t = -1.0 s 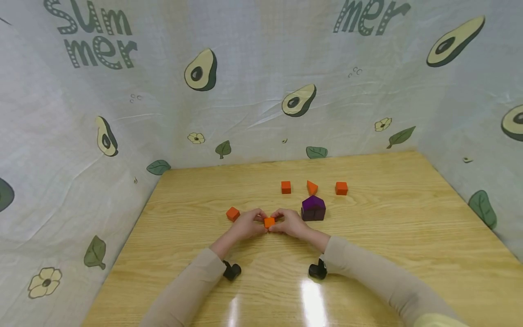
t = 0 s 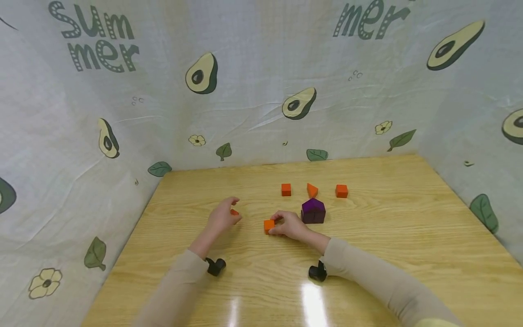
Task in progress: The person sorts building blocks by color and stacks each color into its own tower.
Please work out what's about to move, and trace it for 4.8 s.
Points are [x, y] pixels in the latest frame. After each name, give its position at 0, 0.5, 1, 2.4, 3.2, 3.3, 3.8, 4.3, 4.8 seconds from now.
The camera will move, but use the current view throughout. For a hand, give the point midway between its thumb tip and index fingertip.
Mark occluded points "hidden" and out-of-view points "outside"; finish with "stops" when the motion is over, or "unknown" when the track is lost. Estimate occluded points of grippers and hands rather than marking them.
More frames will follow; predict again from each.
orange cube: [235, 213] [233, 216] [236, 217] [258, 226] stops
left hand: [241, 210] [232, 217] [235, 219] [259, 229] stops
right hand: [271, 228] [270, 229] [270, 229] [270, 229] [270, 229] [270, 229] [270, 229] [270, 229] [276, 208]

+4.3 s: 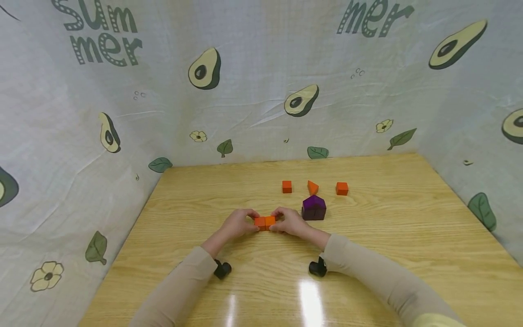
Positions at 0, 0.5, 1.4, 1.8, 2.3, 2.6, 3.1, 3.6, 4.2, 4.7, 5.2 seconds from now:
orange cube: [342, 189] [342, 189] [342, 189] [342, 188] [343, 183] [339, 176] [315, 180] [282, 194] [261, 210] [259, 216] [258, 217]
right hand: [271, 225] [277, 204] [346, 185] [345, 188] [347, 181] [343, 175] [318, 178] [283, 194] [261, 211] [257, 217] [257, 219]

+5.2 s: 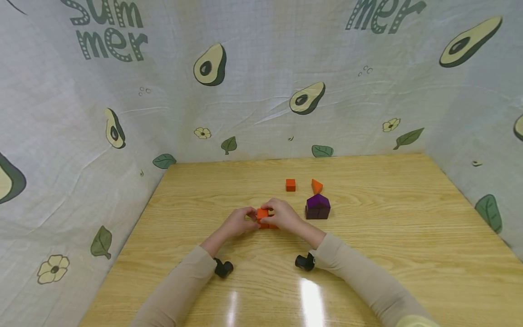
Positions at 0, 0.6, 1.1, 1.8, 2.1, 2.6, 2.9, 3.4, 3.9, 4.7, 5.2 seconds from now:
orange cube: [291, 185] [291, 185] [291, 185] [291, 185] [291, 185] [291, 185] [291, 185] [291, 185] [295, 189] [300, 174] [301, 178]
right hand: [261, 217] [261, 217] [261, 217] [281, 179] [291, 169] [297, 164] [302, 164] [297, 186] [297, 190] [303, 175] [303, 178]

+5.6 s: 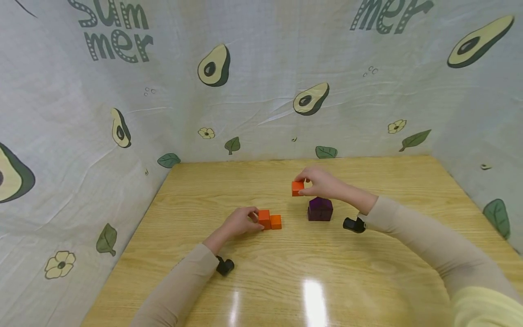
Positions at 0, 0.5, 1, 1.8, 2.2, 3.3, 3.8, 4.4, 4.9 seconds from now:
orange cube: [297, 188] [281, 209] [276, 216] stops
right hand: [299, 190] [282, 212] [278, 219] [276, 218] [277, 219] [278, 224] [278, 224] [293, 178] [327, 182]

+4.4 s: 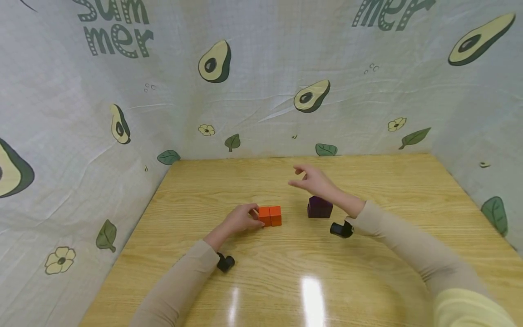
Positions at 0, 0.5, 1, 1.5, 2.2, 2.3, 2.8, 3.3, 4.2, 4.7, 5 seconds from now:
orange triangular block: [320, 185] [320, 185] [318, 185] [316, 186] [319, 184] [319, 184] [319, 184] [319, 184] [310, 169] [289, 180] [281, 192]
right hand: [294, 176] [327, 179] [323, 187] [319, 185] [322, 183] [323, 184] [325, 184] [325, 184] [316, 169] [294, 182] [284, 194]

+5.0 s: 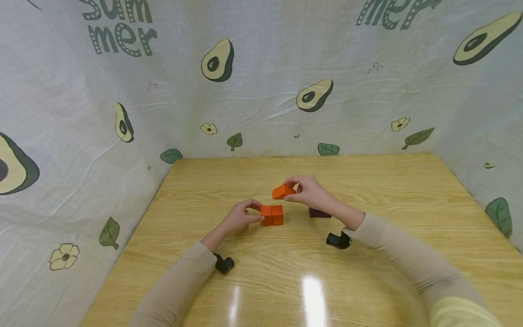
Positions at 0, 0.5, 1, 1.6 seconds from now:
orange triangular block: [283, 192] [273, 204] [271, 208] [271, 208]
right hand: [286, 194] [275, 206] [272, 209] [273, 210]

